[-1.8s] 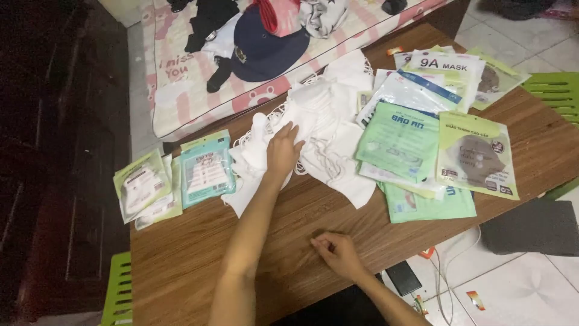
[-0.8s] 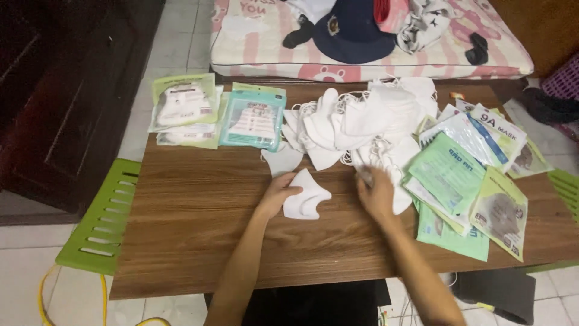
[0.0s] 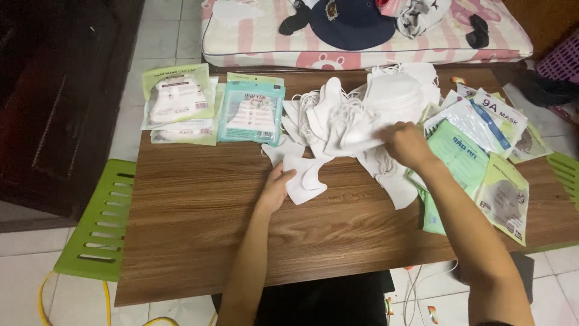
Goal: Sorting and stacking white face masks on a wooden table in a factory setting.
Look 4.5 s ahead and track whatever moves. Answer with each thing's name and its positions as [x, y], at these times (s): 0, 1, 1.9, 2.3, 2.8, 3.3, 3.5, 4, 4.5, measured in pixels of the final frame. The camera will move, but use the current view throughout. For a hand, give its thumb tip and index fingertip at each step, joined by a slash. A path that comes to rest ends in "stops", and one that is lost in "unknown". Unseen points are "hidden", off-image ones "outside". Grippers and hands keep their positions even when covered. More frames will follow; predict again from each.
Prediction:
small stack of white face masks: [304, 178] [301, 181] [302, 188] [307, 190] [310, 189] [306, 185] [304, 180] [297, 178] [297, 174]
white folded face mask: [365, 138] [355, 171] [305, 192] hidden hidden hidden hidden hidden hidden
left hand: [296, 171]/[296, 160] [294, 172]/[292, 160] [297, 171]/[307, 173] [306, 182]/[310, 177] [312, 189]/[311, 177] [305, 181]/[306, 176] [298, 173]/[298, 171] [289, 168]/[290, 162] [297, 170]/[294, 164]
right hand: [384, 144]/[378, 137] [375, 181]/[370, 174] [299, 173]/[307, 169] [301, 172]/[310, 169] [303, 176]/[314, 173] [304, 176]/[312, 173] [306, 180]/[315, 183] [311, 176]/[318, 179] [310, 173]/[321, 177]

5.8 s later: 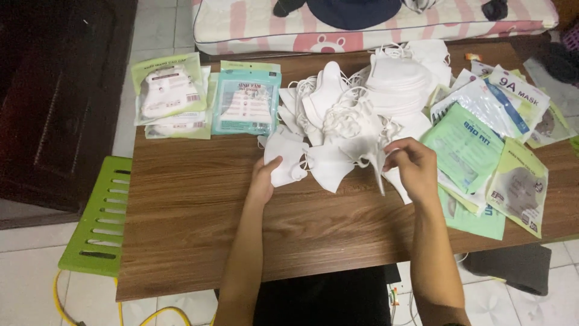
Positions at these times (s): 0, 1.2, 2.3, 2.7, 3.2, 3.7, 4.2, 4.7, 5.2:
white folded face mask: [377, 168] [309, 205] [298, 206] [290, 165] hidden hidden hidden hidden hidden
white folded face mask: [330, 167] [330, 167] [330, 167] [330, 167] [330, 167] [330, 167] [329, 166] [298, 181] [281, 162]
right hand: [394, 154]/[385, 147] [338, 199]/[340, 197] [312, 204]/[306, 192] [308, 159]/[303, 149] [306, 156]/[303, 148] [344, 174]/[349, 161] [347, 174]/[352, 163] [307, 155]/[306, 155] [307, 153]/[304, 155]

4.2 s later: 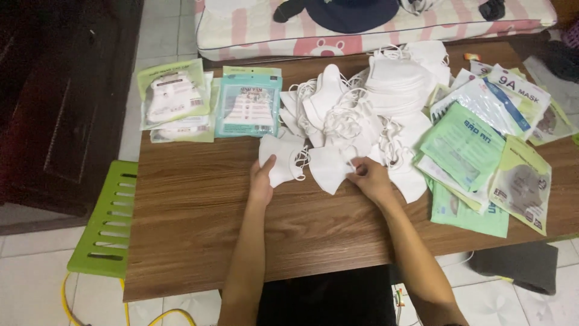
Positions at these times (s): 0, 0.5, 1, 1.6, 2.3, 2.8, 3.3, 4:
white folded face mask: [329, 168] [298, 183] [281, 165] hidden hidden hidden hidden hidden
white folded face mask: hidden hidden hidden hidden [366, 138] [382, 147] [298, 167] hidden
left hand: [276, 152]/[276, 150] [280, 155]/[284, 153] [276, 152]/[281, 148] [287, 161]/[285, 153] [280, 157]/[276, 150] [276, 157]/[275, 151] [272, 153]/[274, 147] [278, 155]/[281, 159]
right hand: [348, 176]/[353, 165] [307, 157]/[306, 157] [307, 155]/[304, 157] [314, 162]/[307, 162] [356, 160]/[369, 152] [389, 170]/[394, 172] [282, 182]/[290, 190] [273, 185]/[282, 180]

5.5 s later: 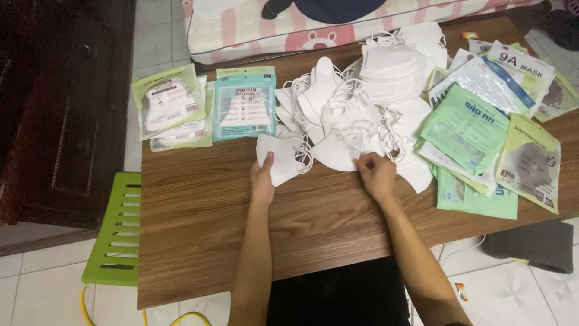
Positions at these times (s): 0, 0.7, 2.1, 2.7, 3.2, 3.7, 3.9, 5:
small stack of white face masks: [280, 158] [281, 159] [282, 158] [283, 160] [286, 160] [289, 166] [291, 167] [294, 166]
white folded face mask: [337, 152] [340, 149] [356, 150] [285, 162] hidden hidden hidden hidden
left hand: [273, 148]/[275, 149] [273, 149]/[275, 149] [273, 150]/[277, 150] [265, 146]/[273, 145] [280, 154]/[283, 157] [295, 166]/[297, 165] [296, 163]/[298, 166] [294, 161]/[301, 159]
right hand: [355, 159]/[361, 160] [355, 162]/[368, 161] [348, 166]/[357, 161] [293, 184]/[293, 178] [299, 180]/[309, 161] [299, 174]/[292, 140] [300, 174]/[294, 141] [300, 167]/[300, 161]

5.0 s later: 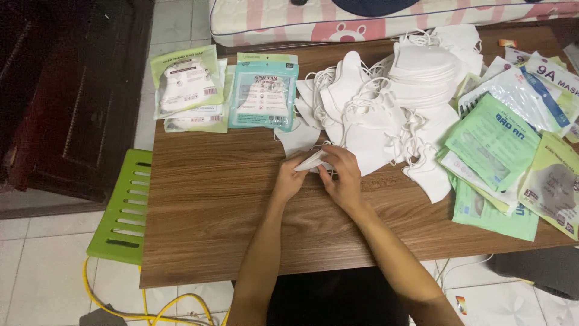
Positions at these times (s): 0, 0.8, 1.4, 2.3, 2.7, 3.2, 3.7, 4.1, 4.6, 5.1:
small stack of white face masks: [312, 162] [317, 161] [320, 174] [299, 155] [292, 149] [303, 160] [300, 157] [298, 155] [301, 154] [303, 156]
white folded face mask: [369, 149] [369, 149] [369, 149] [354, 153] [300, 168] hidden hidden hidden hidden hidden
white folded face mask: hidden hidden hidden [365, 125] [365, 125] [365, 125] [371, 133] [374, 134] [380, 156] [378, 154]
left hand: [313, 157]/[320, 156] [314, 156]/[314, 170] [322, 167]/[324, 157] [295, 151]/[291, 142] [290, 148]/[294, 144] [301, 152]/[300, 152] [295, 150]/[297, 152] [291, 147]/[293, 149] [294, 152]/[297, 156] [295, 150]/[299, 154]
right hand: [318, 164]/[320, 159] [318, 161]/[320, 153] [308, 167]/[321, 149] [378, 153]/[375, 148] [315, 154]/[314, 147] [312, 150]/[315, 142] [356, 159]/[377, 144] [371, 157]/[378, 156] [364, 161]/[378, 144] [361, 162]/[379, 142]

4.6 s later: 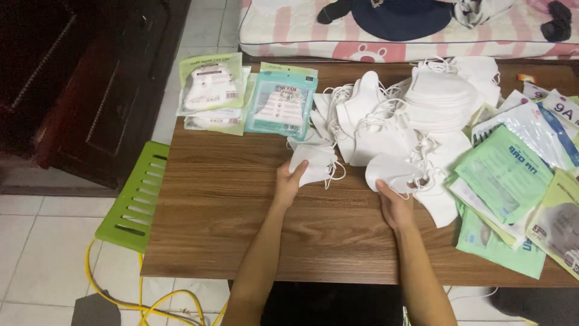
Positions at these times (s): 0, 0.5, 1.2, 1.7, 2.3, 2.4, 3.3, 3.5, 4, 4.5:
white folded face mask: [391, 173] [389, 171] [384, 173] [383, 178] [310, 178] [308, 177] [303, 183] [313, 172] [316, 170] hidden
left hand: [306, 161]/[308, 165] [307, 159]/[311, 163] [309, 161]/[312, 159] [308, 162]/[309, 159] [307, 167]/[308, 163] [309, 165]/[310, 161] [300, 156]/[302, 158] [299, 159]/[301, 159] [295, 157]/[300, 151] [302, 162]/[307, 157]
right hand: [374, 178]/[389, 162] [371, 178]/[390, 161] [376, 181]/[391, 158] [376, 182]/[384, 170] [310, 188]/[307, 181] [309, 187]/[308, 199] [305, 189]/[304, 192] [318, 179]/[315, 181] [320, 178]/[321, 179] [323, 178]/[326, 176]

